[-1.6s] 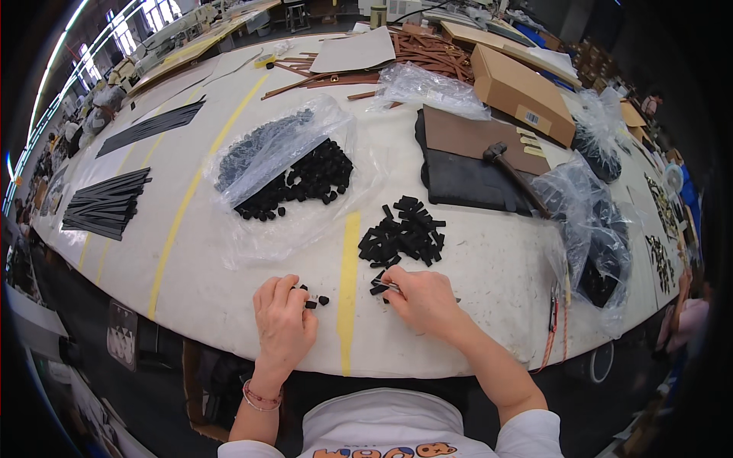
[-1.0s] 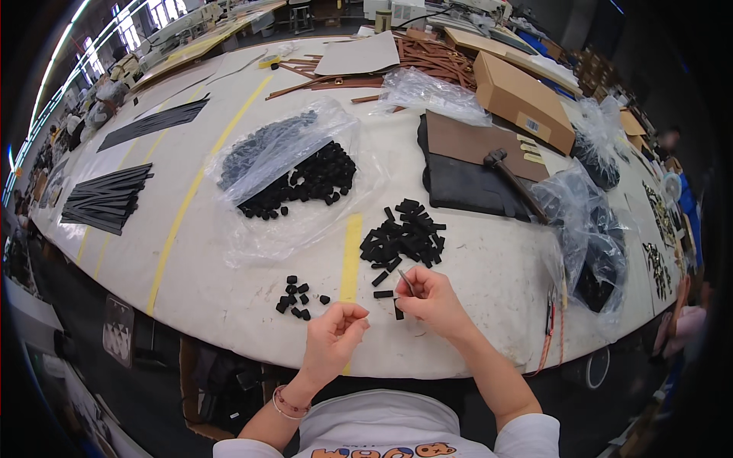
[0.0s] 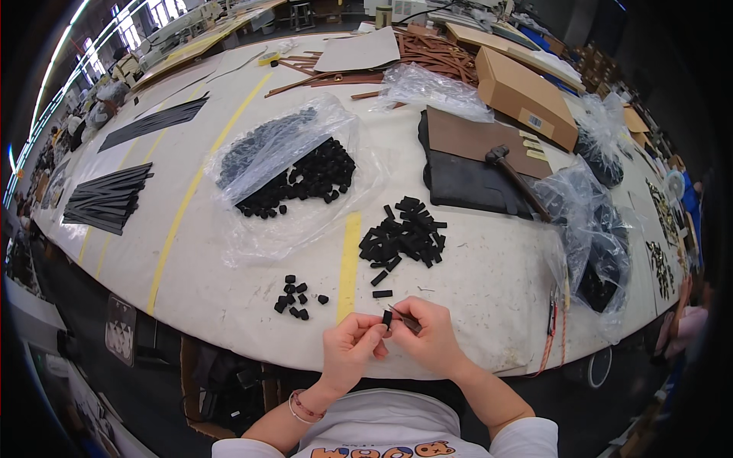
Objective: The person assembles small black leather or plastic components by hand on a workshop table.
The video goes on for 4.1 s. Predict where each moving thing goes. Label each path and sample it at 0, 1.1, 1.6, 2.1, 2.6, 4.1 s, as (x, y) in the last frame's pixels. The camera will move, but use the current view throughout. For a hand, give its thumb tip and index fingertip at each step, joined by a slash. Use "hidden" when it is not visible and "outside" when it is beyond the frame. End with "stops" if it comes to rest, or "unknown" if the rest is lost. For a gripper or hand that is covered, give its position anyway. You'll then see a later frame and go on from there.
metal tweezers: (401, 316) (400, 320) (394, 319) (378, 329) (378, 340) (389, 287)
small black leather loop: (387, 319) (388, 338) (383, 326) (368, 328) (371, 335) hidden
left hand: (380, 328)/(380, 323) (381, 343)/(379, 341) (374, 328)/(374, 328) (361, 324)/(371, 319) (363, 331)/(376, 330) (289, 305)/(291, 294)
right hand: (392, 324)/(392, 315) (395, 339)/(391, 333) (386, 322)/(390, 318) (389, 332)/(382, 334) (385, 342)/(387, 349) (386, 300)/(392, 287)

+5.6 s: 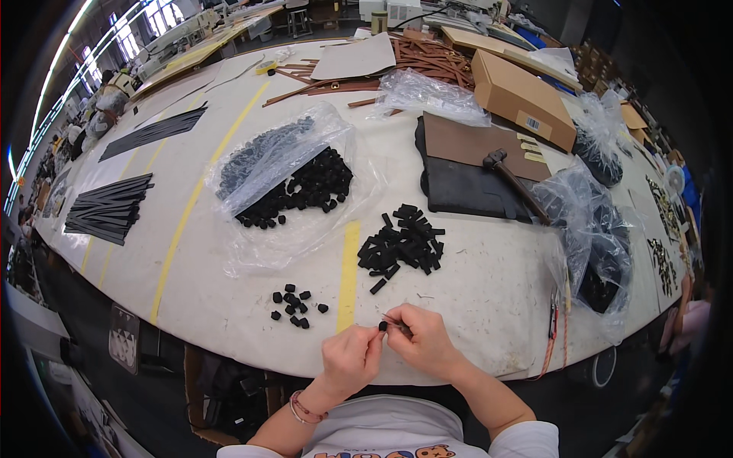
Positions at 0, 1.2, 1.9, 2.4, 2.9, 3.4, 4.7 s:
metal tweezers: (395, 323) (394, 323) (393, 317) (376, 332) (377, 331) (370, 319) (404, 315)
small black leather loop: (384, 326) (389, 334) (385, 330) (366, 329) (370, 330) (360, 315) (314, 310)
small black leather loop: (378, 286) (378, 286) (378, 286) (378, 286) (378, 286) (378, 286) (383, 316)
left hand: (379, 332)/(374, 332) (383, 340)/(381, 337) (381, 332)/(377, 331) (360, 328)/(370, 322) (365, 331)/(374, 324) (360, 320)/(352, 312) (372, 324)/(374, 316)
right hand: (392, 325)/(390, 319) (397, 333)/(386, 322) (382, 334)/(390, 332) (386, 333)/(381, 336) (383, 339)/(385, 343) (374, 321)/(377, 317) (390, 322)/(389, 316)

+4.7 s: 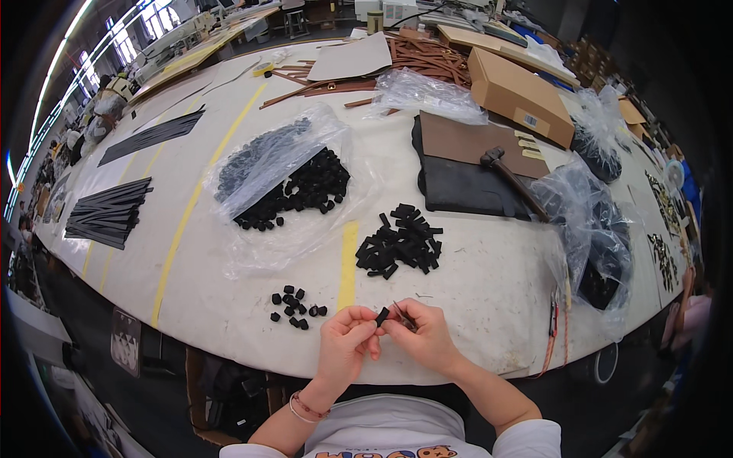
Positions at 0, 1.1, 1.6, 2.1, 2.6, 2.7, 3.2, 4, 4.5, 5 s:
metal tweezers: (403, 315) (387, 325) (399, 319) (381, 327) (379, 332) (379, 333) (378, 340) (368, 317) stops
small black leather loop: (381, 316) (386, 333) (385, 335) (370, 328) (366, 329) (366, 331) (370, 335) (355, 315) stops
left hand: (371, 324)/(373, 316) (384, 338)/(382, 334) (380, 339)/(379, 334) (364, 326)/(371, 320) (360, 328)/(370, 323) (360, 330)/(370, 325) (365, 334)/(374, 331) (353, 323)/(347, 313) (351, 324)/(346, 317) (359, 324)/(353, 319)
right hand: (389, 322)/(388, 316) (391, 335)/(384, 322) (389, 335)/(394, 331) (386, 333)/(385, 339) (388, 336)/(383, 346) (386, 337)/(382, 347) (387, 342)/(381, 347) (374, 326)/(377, 319) (372, 327)/(372, 322) (378, 326)/(378, 317)

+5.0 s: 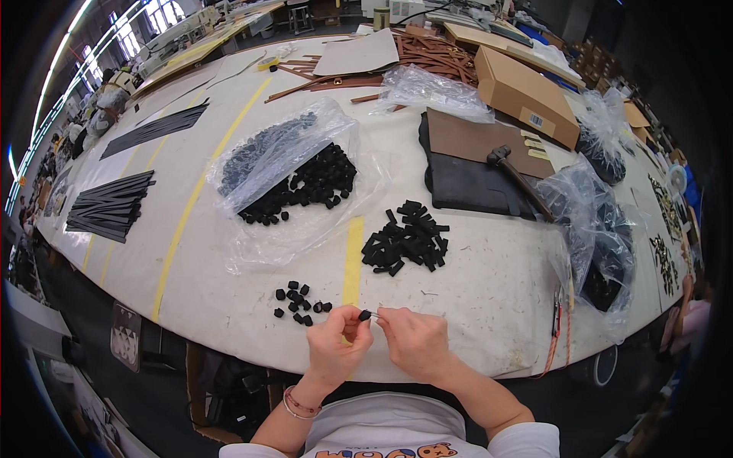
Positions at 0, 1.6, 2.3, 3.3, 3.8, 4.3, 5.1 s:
metal tweezers: (377, 315) (388, 311) (385, 310) (446, 251) (448, 253) (449, 251) (413, 292)
handful of rounded black loops: (298, 302) (314, 304) hidden hidden hidden hidden hidden
clear plastic bag of black loops: (293, 181) (293, 181) (293, 181) (293, 164) (297, 165) (292, 167) (284, 180)
left hand: (364, 321)/(359, 316) (323, 309)/(319, 307) (285, 174)/(268, 135) (324, 209)/(319, 212) (314, 194)/(303, 179) (319, 217)/(309, 192) (389, 308)/(396, 303)
right hand: (384, 323)/(385, 314) (394, 320)/(397, 316) (392, 318)/(393, 314) (441, 259)/(447, 244) (444, 258)/(448, 250) (445, 260)/(450, 242) (397, 307)/(400, 303)

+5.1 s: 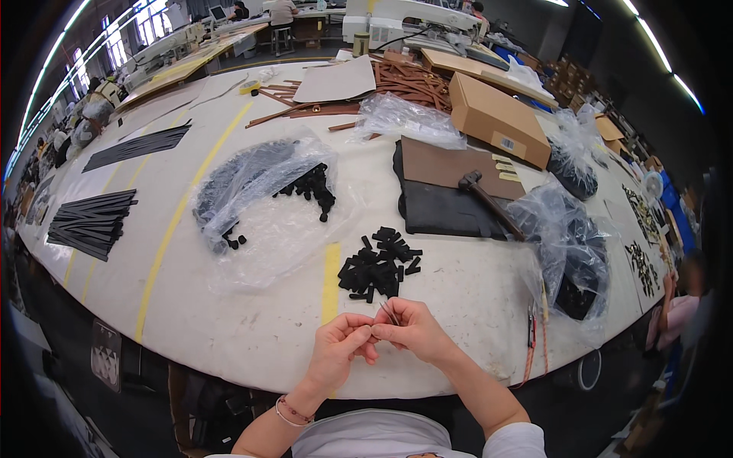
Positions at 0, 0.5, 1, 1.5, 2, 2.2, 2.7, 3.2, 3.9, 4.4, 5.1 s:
metal tweezers: (389, 314) (382, 257) (384, 342) (379, 349) (368, 352) (372, 362) (375, 346) (366, 344) (359, 359) (358, 365) (355, 336)
small black leather loop: (373, 331) (347, 329) (364, 343) (367, 356) (363, 355) (371, 358) (370, 362) (357, 346) (348, 358) (351, 361) (343, 334)
pile of flat black leather pieces: (378, 266) (371, 276) (377, 284) stops
left hand: (367, 330)/(374, 324) (334, 331)/(338, 326) (353, 344)/(359, 337) (357, 353)/(362, 353) (358, 353)/(356, 356) (362, 355)/(363, 354) (361, 366)/(359, 365) (350, 346)/(346, 349) (342, 357)/(351, 350) (343, 362)/(355, 358) (345, 341)/(337, 330)
right hand: (375, 329)/(378, 325) (381, 263)/(383, 254) (377, 345)/(369, 335) (376, 357)/(372, 353) (371, 352)/(370, 349) (372, 356)/(372, 353) (378, 361)/(369, 354) (358, 344)/(362, 341) (367, 363)/(365, 368) (367, 370)/(366, 373) (359, 338)/(360, 336)

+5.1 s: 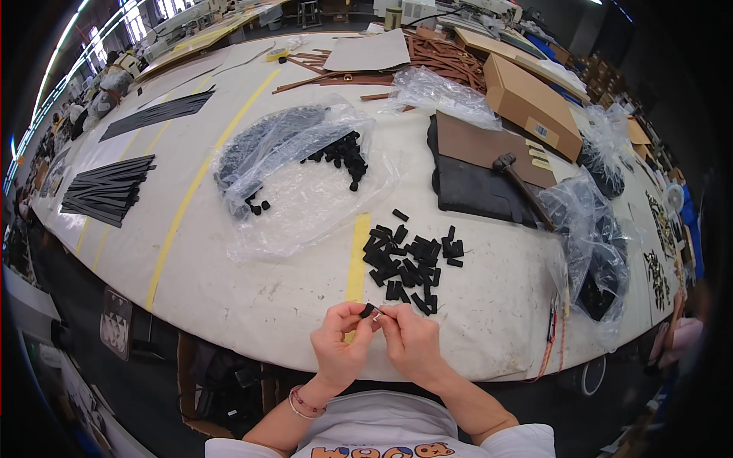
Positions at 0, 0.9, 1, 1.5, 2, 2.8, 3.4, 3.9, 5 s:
metal tweezers: (380, 313) (403, 288) (401, 288) (402, 296) (413, 304) (396, 325) (385, 348) (393, 329) (376, 334)
small black leather loop: (366, 310) (313, 307) (313, 307) (313, 307) (310, 304) (306, 290) stops
small black leather loop: hidden hidden hidden hidden (398, 313) (379, 341) (385, 337) (388, 343) (362, 329)
left hand: (368, 318)/(362, 306) outside outside (305, 325)/(305, 298) (310, 312)/(310, 298) (371, 336)/(372, 336) (380, 340)/(380, 338) (380, 347)/(379, 345) (358, 329)/(367, 325)
right hand: (384, 315)/(385, 313) (405, 297)/(415, 290) (407, 297)/(415, 290) (412, 302)/(416, 299) (406, 319)/(406, 313) (388, 346)/(382, 342) (391, 342)/(393, 337) (395, 342)/(389, 333) (387, 338)/(384, 340)

